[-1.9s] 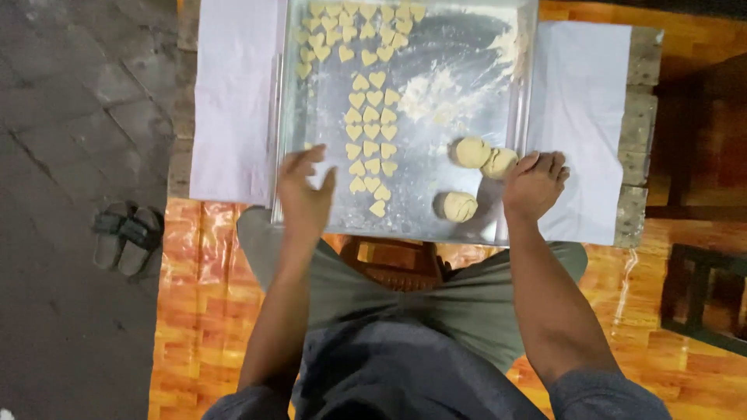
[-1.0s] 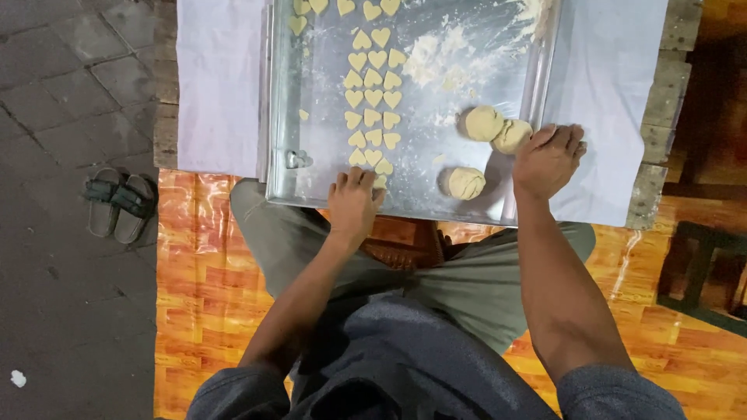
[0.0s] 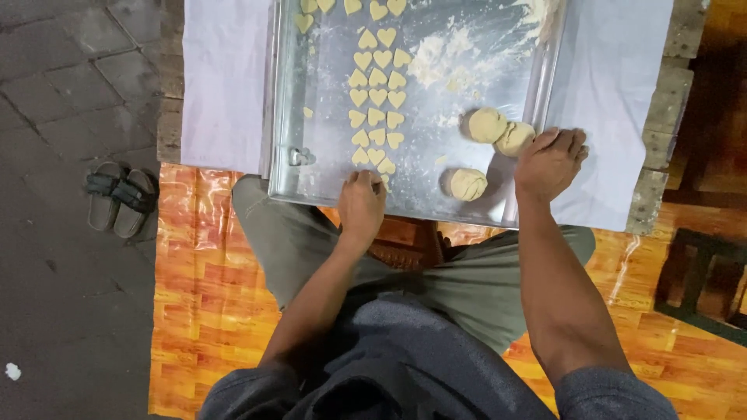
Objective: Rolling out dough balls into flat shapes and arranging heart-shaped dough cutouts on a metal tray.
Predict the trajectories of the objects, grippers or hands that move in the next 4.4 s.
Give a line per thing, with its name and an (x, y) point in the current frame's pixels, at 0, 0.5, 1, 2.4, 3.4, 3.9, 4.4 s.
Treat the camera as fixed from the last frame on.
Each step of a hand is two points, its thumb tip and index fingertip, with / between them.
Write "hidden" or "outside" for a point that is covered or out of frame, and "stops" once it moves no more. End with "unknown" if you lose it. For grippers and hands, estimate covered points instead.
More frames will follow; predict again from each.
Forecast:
heart-shaped dough cutout: (381, 181) (381, 183) (386, 183) (325, 24) stops
left hand: (380, 188)/(377, 185) (384, 187)/(379, 181) (390, 185)/(390, 178) (365, 72)/(355, 60) outside (555, 50)/(559, 31) (506, 69)/(480, 30)

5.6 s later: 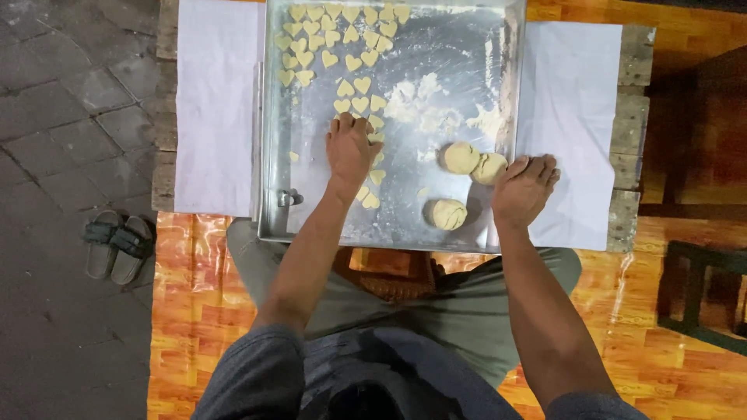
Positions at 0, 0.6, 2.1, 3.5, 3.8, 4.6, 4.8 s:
heart-shaped dough cutout: hidden hidden hidden (338, 157) (336, 159) (327, 191) hidden
left hand: (379, 147)/(367, 134) (375, 147)/(371, 136) (321, 90)/(324, 82) (337, 161)/(332, 149) (338, 161)/(334, 156) (324, 178)/(333, 178) (340, 198)/(331, 186)

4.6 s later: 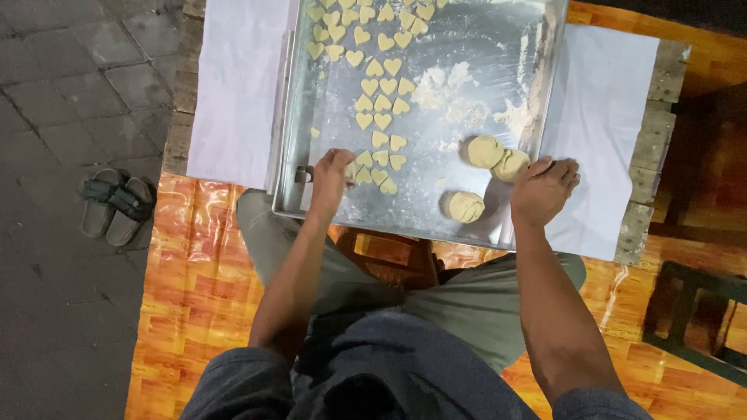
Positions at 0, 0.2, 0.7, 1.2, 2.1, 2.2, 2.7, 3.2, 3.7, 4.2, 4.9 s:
heart-shaped dough cutout: (350, 170) hidden hidden hidden (425, 39) stops
heart-shaped dough cutout: (400, 106) (400, 106) (400, 106) (400, 106) (400, 106) (400, 106) (400, 106) (404, 107) (431, 80) (453, 44) (453, 44)
left hand: (349, 156)/(357, 157) (362, 179)/(353, 166) (364, 178)/(359, 174) (386, 142)/(387, 135) (385, 113)/(386, 95) (393, 109)/(393, 93) (398, 107)/(393, 101) (397, 108)/(395, 106) (425, 82)/(429, 77) (383, 80)/(384, 63) (397, 85)/(397, 76)

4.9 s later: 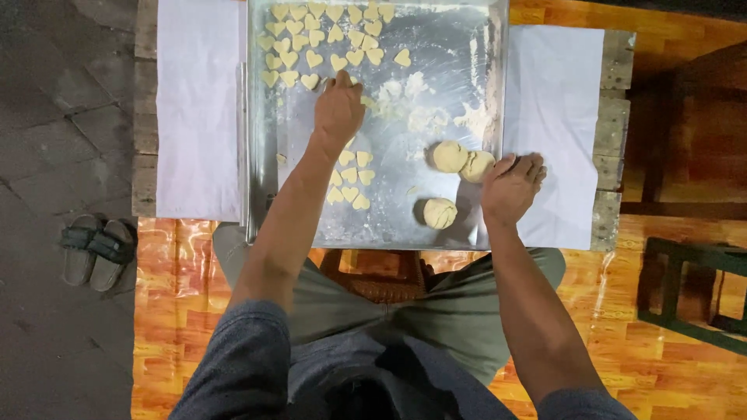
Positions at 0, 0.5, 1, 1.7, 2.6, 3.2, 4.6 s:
heart-shaped dough cutout: (368, 103) (370, 104) (398, 49) (402, 41) stops
heart-shaped dough cutout: (347, 103) (347, 103) (347, 103) (347, 103) (351, 101) hidden (408, 28)
left hand: (355, 101)/(354, 93) (356, 99)/(356, 103) (388, 43)/(390, 47) (346, 108)/(337, 90) (340, 102)/(338, 97) (393, 21)/(394, 32) (300, 168)/(303, 145)
right hand: (513, 159)/(533, 154) (513, 159)/(532, 154) (514, 157)/(532, 152) (513, 158)/(532, 153) (511, 156)/(529, 156) (515, 158)/(530, 153) (368, 169)/(366, 146)

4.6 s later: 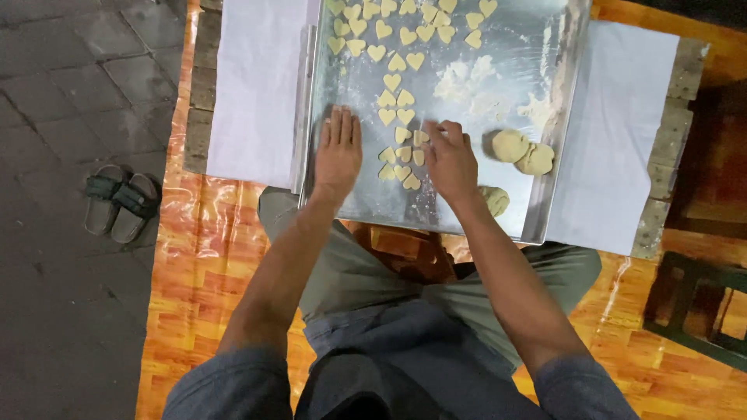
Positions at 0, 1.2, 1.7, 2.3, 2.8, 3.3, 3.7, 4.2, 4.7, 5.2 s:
heart-shaped dough cutout: (420, 138) (420, 140) (420, 141) (494, 50) (498, 33) stops
heart-shaped dough cutout: (419, 156) (419, 156) (419, 156) (419, 156) (419, 156) (419, 156) (420, 159) (422, 156) (437, 145) (520, 13)
right hand: (428, 148)/(430, 124) (424, 141)/(423, 135) (424, 141)/(419, 130) (495, 45)/(499, 39) (507, 44)/(496, 34) (432, 152)/(427, 138) (420, 162)/(417, 147) (422, 161)/(423, 155) (440, 146)/(442, 134) (526, 6)/(527, 6)

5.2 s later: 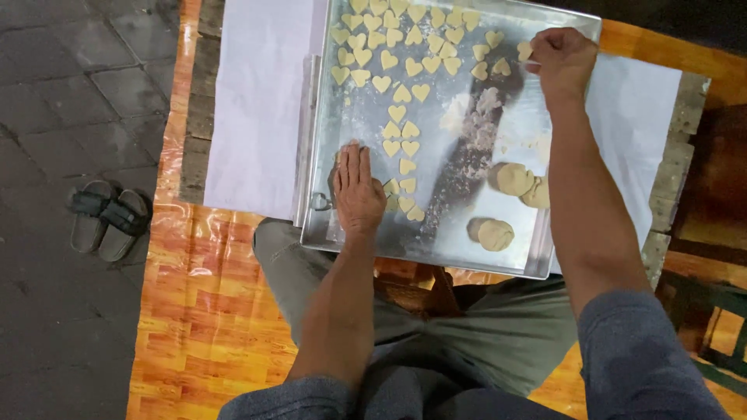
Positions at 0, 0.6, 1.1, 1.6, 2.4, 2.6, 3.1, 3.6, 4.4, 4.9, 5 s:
heart-shaped dough cutout: (407, 186) (407, 186) (407, 186) (405, 186) (408, 186) (409, 188) (427, 195) (442, 237) (438, 234) (445, 236) (445, 237)
left hand: (368, 177)/(364, 149) (369, 179)/(365, 149) (367, 177)/(367, 153) (367, 176)/(369, 154) (369, 176)/(370, 154) (369, 181)/(372, 160) (392, 191)/(394, 183) (392, 189)/(389, 174) (381, 193)/(386, 188) (389, 216)/(392, 200) (388, 214)/(391, 200)
right hand: (531, 43)/(533, 44) (528, 55)/(519, 43) (413, 193)/(404, 175) (417, 192)/(403, 182) (416, 187)/(410, 186) (417, 195)/(413, 189) (426, 204)/(427, 198) (449, 238)/(450, 230) stops

